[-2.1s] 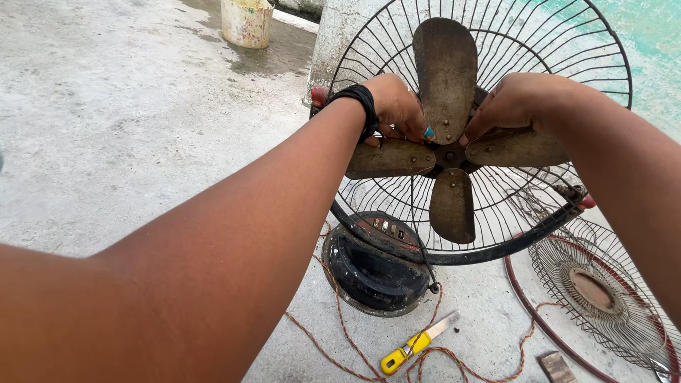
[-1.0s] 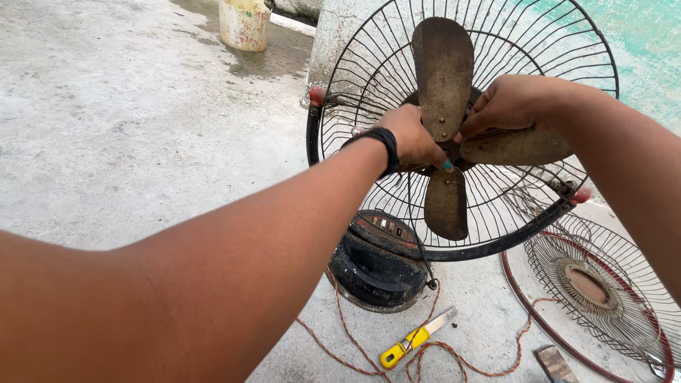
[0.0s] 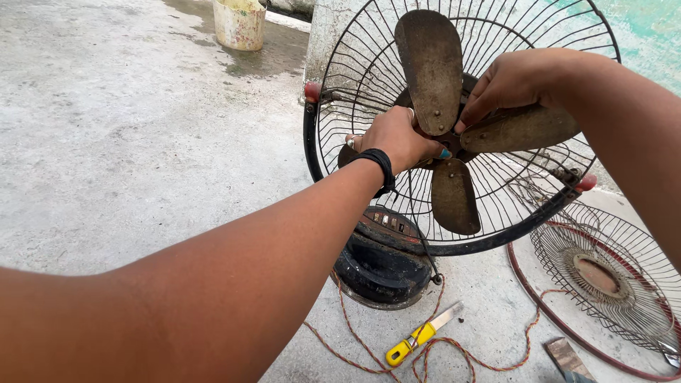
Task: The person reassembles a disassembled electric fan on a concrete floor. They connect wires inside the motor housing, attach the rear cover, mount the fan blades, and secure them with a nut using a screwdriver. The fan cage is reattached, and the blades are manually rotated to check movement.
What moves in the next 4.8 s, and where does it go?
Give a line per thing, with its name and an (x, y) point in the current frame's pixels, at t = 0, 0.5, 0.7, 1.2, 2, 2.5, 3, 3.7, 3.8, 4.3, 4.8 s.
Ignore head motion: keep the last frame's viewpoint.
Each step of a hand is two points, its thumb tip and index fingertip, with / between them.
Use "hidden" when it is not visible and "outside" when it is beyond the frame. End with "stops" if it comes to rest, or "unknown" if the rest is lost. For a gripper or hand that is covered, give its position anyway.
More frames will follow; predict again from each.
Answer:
right hand: (464, 128)/(470, 122) (462, 130)/(472, 123) (463, 130)/(471, 123) (460, 126)/(473, 130) (463, 132)/(470, 126) (460, 122)/(466, 133) (459, 128)/(463, 131) (461, 129)/(468, 138) (465, 130)/(462, 132) (464, 127)/(462, 133) (461, 130)/(460, 139)

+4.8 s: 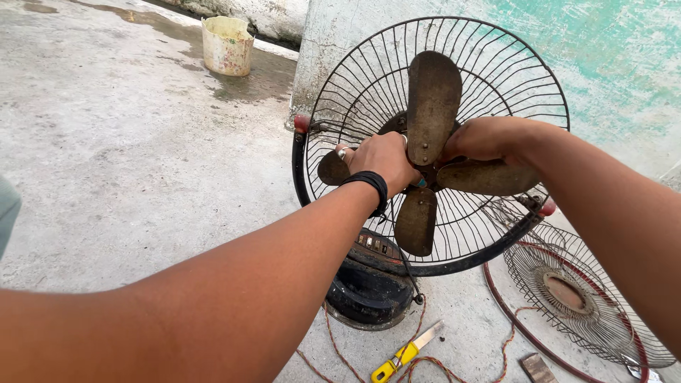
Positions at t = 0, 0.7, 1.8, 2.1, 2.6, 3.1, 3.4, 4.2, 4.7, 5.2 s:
right hand: (438, 157)/(438, 165) (438, 169)/(436, 174) (439, 170)/(436, 180) (439, 173)/(434, 179) (438, 167)/(432, 180) (439, 171)/(438, 178) (437, 169)/(437, 179) (436, 170)/(437, 173) (438, 170)/(437, 181) (440, 169)/(441, 178)

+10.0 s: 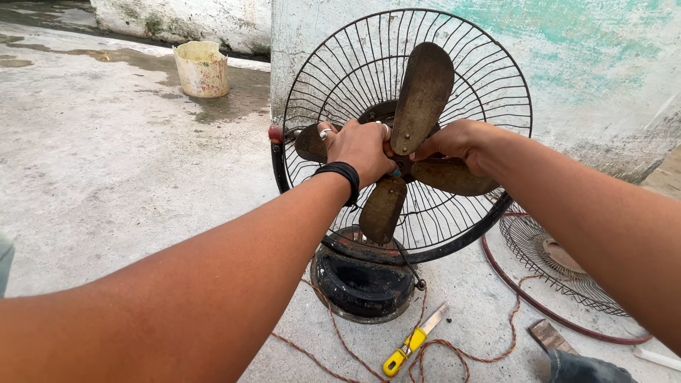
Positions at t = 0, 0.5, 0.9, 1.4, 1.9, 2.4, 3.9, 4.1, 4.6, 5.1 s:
yellow-handled knife: (415, 339) (415, 339) (415, 339) (415, 339) (415, 339) (415, 339) (490, 112) (485, 112) stops
right hand: (414, 156)/(417, 159) (409, 152)/(411, 167) (415, 153)/(415, 165) (415, 154)/(412, 161) (414, 152)/(410, 164) (476, 241)/(499, 226) (481, 105)/(476, 103) (467, 119)/(460, 118) (467, 118)/(457, 113) (467, 122)/(456, 112)

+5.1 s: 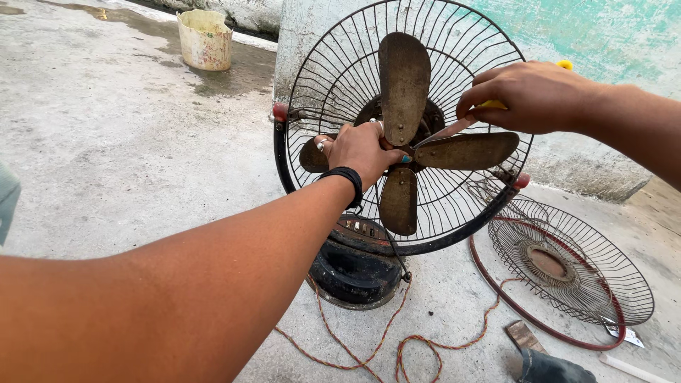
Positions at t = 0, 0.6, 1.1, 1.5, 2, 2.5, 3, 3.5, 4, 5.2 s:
yellow-handled knife: (490, 107) (488, 109) (477, 124) (479, 125) (478, 117) (479, 120) (486, 105) (484, 108) (487, 108) (482, 133)
right hand: (472, 121)/(462, 110) (466, 128)/(462, 116) (464, 135)/(460, 132) (457, 133)/(462, 136) (457, 128)/(465, 137) (455, 131)/(461, 139) (457, 124)/(458, 121) (458, 130)/(457, 124) (460, 129)/(458, 123) (455, 144)/(464, 152)

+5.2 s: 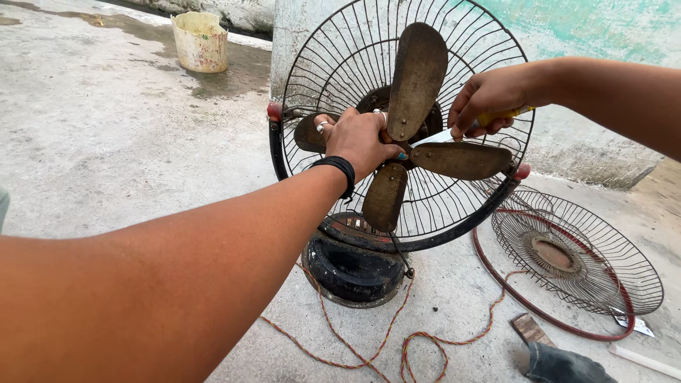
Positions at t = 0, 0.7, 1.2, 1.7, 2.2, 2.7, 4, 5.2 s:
yellow-handled knife: (480, 122) (490, 108) (491, 109) (485, 124) (487, 116) (486, 118) (486, 126) (486, 138)
right hand: (454, 134)/(463, 143) (461, 129)/(456, 124) (462, 131)/(459, 126) (460, 134)/(456, 135) (461, 126)/(457, 127) (465, 124)/(458, 126) (458, 132)/(459, 143) (457, 141)/(457, 151)

